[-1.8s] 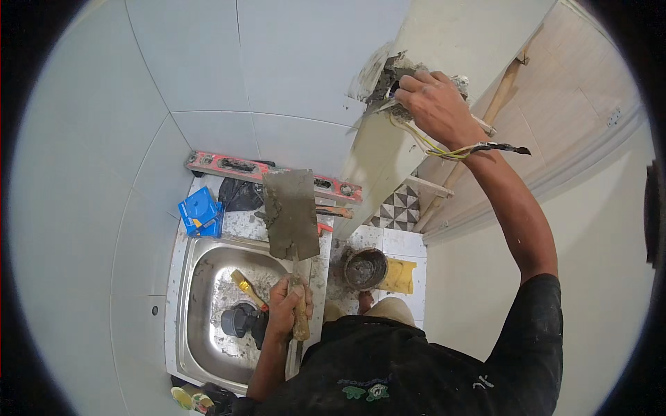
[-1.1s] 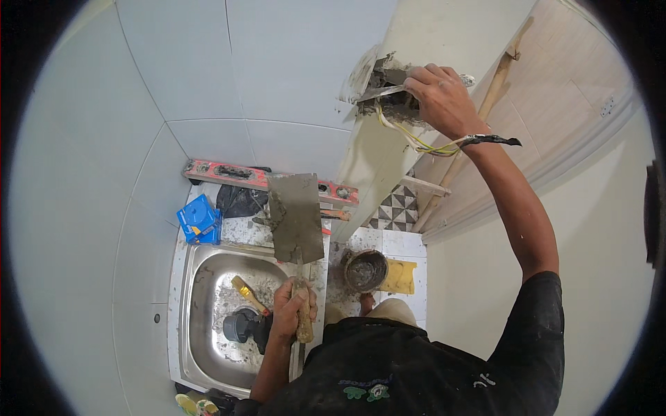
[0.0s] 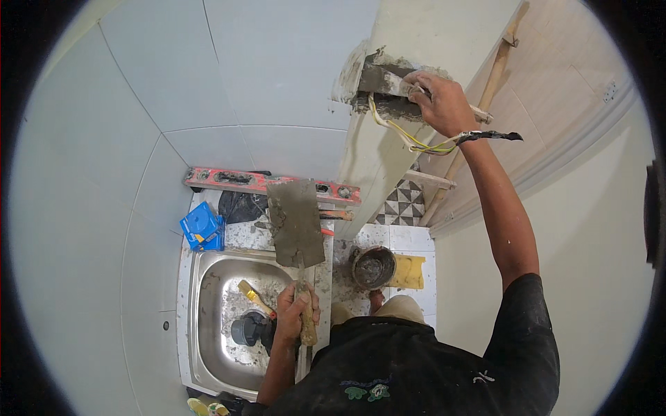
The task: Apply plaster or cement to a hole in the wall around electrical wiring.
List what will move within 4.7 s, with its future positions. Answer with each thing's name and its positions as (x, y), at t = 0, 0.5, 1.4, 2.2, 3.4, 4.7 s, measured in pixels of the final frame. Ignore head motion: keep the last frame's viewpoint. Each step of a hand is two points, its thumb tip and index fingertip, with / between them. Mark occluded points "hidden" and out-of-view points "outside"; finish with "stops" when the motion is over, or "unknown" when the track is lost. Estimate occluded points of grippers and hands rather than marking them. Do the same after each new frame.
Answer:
large trowel with wooden handle: (299, 250) (297, 250) (299, 249) (288, 241) (292, 244) (301, 247)
small metal putty knife: (404, 87) (422, 89) (398, 94) (376, 221) (362, 143) (365, 149)
left hand: (305, 294)/(310, 289) (304, 295)/(310, 291) (305, 294)/(310, 288) (292, 285)/(298, 283) (295, 288)/(302, 286) (306, 290)/(312, 286)
right hand: (415, 95)/(411, 81) (430, 101)/(428, 85) (411, 102)/(411, 91) (377, 226)/(374, 207) (367, 135)/(363, 121) (360, 171)/(374, 148)

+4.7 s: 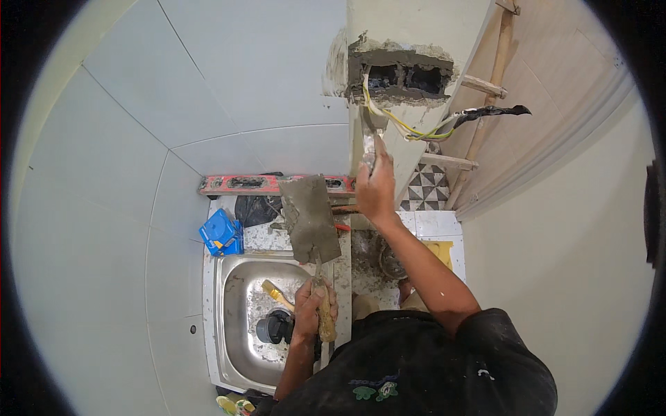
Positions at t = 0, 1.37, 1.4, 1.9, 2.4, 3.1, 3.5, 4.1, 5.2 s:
large trowel with wooden handle: (314, 246) (318, 252) (318, 252) (319, 251) (320, 250) (326, 246) (321, 244) (317, 248) (329, 239)
small metal putty knife: (369, 140) (350, 122) (350, 121) (357, 122) (396, 133) (405, 97) (406, 97) (424, 102) (411, 98)
right hand: (366, 164)/(379, 138) (338, 139)/(359, 119) (336, 139)/(358, 119) (349, 139)/(366, 118) (389, 147)/(405, 123) (383, 94)/(402, 100) (383, 93)/(405, 98) (403, 97)/(423, 97) (385, 93)/(418, 93)

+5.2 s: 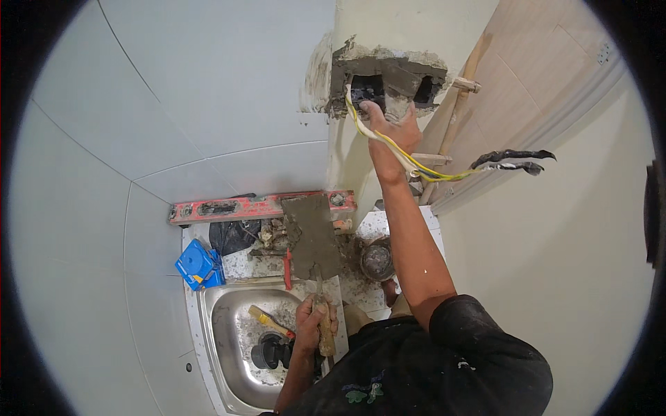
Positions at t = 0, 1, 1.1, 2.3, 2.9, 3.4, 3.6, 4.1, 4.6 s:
small metal putty knife: (396, 107) (398, 144) (389, 147) (422, 110) (384, 140) (387, 131) (395, 120) (408, 110) (394, 93)
right hand: (368, 103)/(403, 101) (394, 151)/(397, 152) (381, 156)/(380, 155) (425, 127)/(434, 116) (384, 124)/(380, 129) (385, 116)/(383, 126) (398, 108)/(397, 114) (418, 115)/(416, 109) (410, 96)/(407, 89)

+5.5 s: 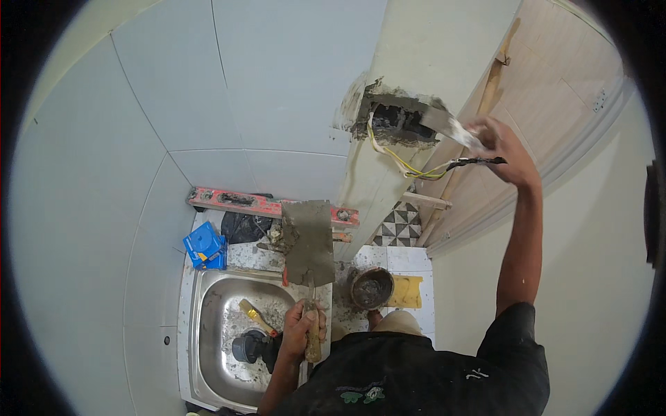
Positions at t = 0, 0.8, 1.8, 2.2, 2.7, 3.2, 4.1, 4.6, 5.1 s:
large trowel with wooden handle: (310, 269) (344, 267) (339, 265) (325, 270) (324, 269) (326, 268) (322, 270) (327, 270) (329, 270)
small metal putty knife: (460, 133) (423, 254) (445, 123) (410, 110) (426, 118) (400, 110) (436, 123) (441, 127) (461, 141)
left hand: (312, 311)/(318, 308) (332, 315)/(342, 311) (339, 316)/(329, 304) (328, 319)/(320, 311) (328, 316)/(322, 315) (329, 314)/(325, 309) (326, 315)/(323, 311) (330, 314)/(326, 313) (332, 314)/(327, 314)
right hand: (470, 151)/(468, 134) (428, 260)/(423, 263) (469, 121)/(465, 114) (422, 115)/(420, 109) (439, 125)/(437, 118) (413, 116)/(412, 110) (446, 130)/(445, 127) (456, 136)/(452, 130) (475, 151)/(471, 145)

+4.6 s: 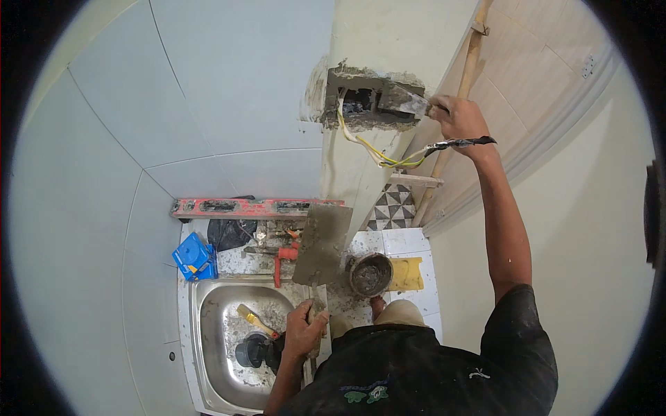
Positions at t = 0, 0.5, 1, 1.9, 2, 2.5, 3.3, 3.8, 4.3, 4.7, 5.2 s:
large trowel with wooden handle: (317, 267) (319, 267) (341, 257) (372, 228) (370, 224) (391, 219) (393, 221) (389, 219) (376, 226) (384, 234) (386, 241)
small metal putty knife: (420, 105) (444, 118) (424, 223) (424, 243) (441, 232) (439, 222) (439, 227) (428, 239) (456, 232) (453, 226) (424, 242)
left hand: (325, 312)/(321, 311) (327, 312)/(323, 312) (348, 302)/(346, 303) (378, 264)/(362, 252) (382, 263)/(367, 251) (403, 263)/(383, 250) (400, 256)/(386, 241) (390, 258)/(377, 242) (370, 261)/(357, 252) (369, 267)/(354, 257) (362, 261)/(356, 252)
right hand: (437, 113)/(433, 107) (460, 127)/(456, 120) (430, 237)/(428, 219) (438, 244)/(421, 250) (452, 233)/(436, 236) (446, 224)/(429, 223) (448, 225)/(438, 230) (438, 238)/(425, 241) (468, 228)/(448, 229) (461, 218)/(447, 224) (432, 235)/(420, 242)

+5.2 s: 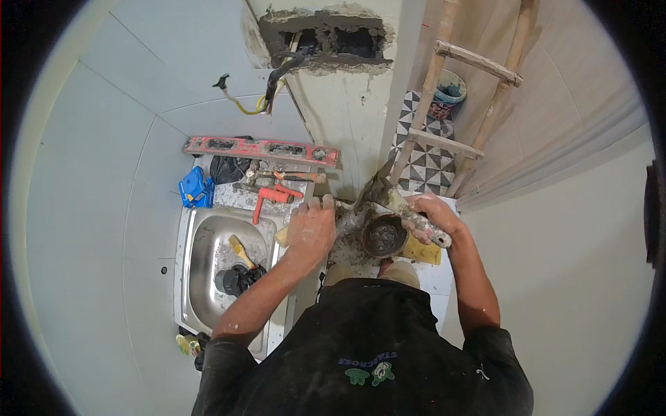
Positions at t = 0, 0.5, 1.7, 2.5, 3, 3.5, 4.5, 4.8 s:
large trowel with wooden handle: (360, 201) (362, 194) (337, 213) (335, 217) (335, 220) (326, 219) (365, 203) (353, 198)
small metal putty knife: (405, 213) (399, 214) (417, 108) (386, 44) (392, 44) (388, 44) (417, 180) (431, 194)
left hand: (328, 216)/(323, 205) (326, 206)/(324, 199) (323, 251)/(318, 240) (318, 254)/(319, 247) (316, 253)/(318, 246) (311, 255)/(313, 255) (345, 220)/(348, 247) (328, 223)/(331, 250)
right hand: (415, 207)/(401, 211) (411, 210)/(399, 214) (420, 118)/(414, 96) (406, 59)/(372, 40) (412, 62)/(377, 41) (412, 66)/(378, 41) (426, 202)/(417, 179) (449, 212)/(436, 196)

